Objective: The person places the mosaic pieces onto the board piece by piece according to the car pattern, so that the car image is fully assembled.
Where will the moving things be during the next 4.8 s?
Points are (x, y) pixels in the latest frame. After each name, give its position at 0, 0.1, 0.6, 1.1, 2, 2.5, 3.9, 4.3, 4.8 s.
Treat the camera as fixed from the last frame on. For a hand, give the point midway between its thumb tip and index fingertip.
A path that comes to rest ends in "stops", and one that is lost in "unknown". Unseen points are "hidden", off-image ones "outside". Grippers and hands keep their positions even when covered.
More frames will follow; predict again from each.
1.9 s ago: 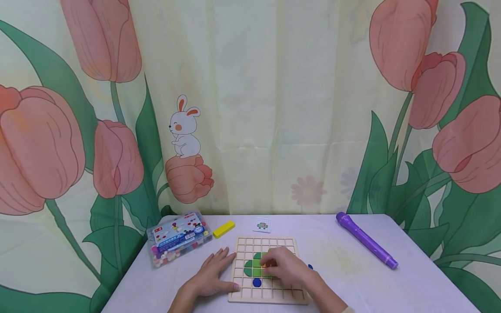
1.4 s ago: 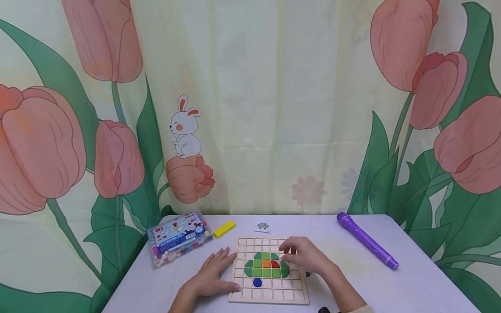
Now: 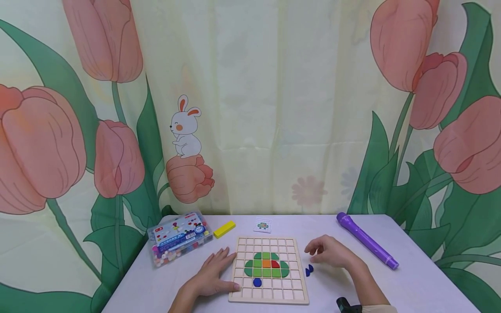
blue semicircle mosaic piece: (311, 268) (311, 268) (311, 267) (309, 266) (310, 265) (302, 258) (277, 272) (275, 281) (276, 284)
right hand: (312, 259) (313, 262) (315, 269) (313, 270) (313, 269) (303, 261) (280, 272) (278, 281) (279, 285)

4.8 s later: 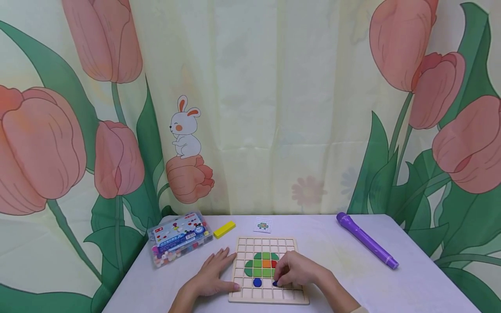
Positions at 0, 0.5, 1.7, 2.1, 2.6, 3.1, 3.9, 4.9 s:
blue semicircle mosaic piece: (307, 272) (307, 272) (307, 272) (307, 272) (307, 272) (306, 270) (306, 268) (293, 254)
right hand: (279, 285) (279, 287) (285, 270) (299, 262) (310, 269) (309, 274) (310, 272) (294, 257)

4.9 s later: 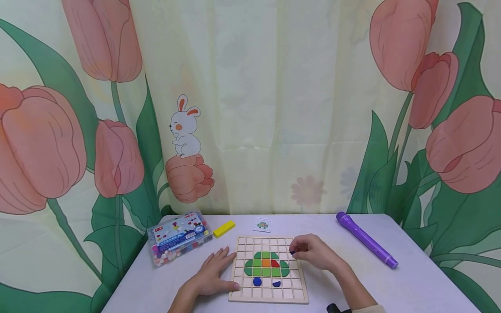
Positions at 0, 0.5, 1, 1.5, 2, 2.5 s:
blue semicircle mosaic piece: (293, 253) (279, 261) (274, 276) (276, 281) stops
right hand: (294, 256) (282, 264) (277, 277) (277, 282) stops

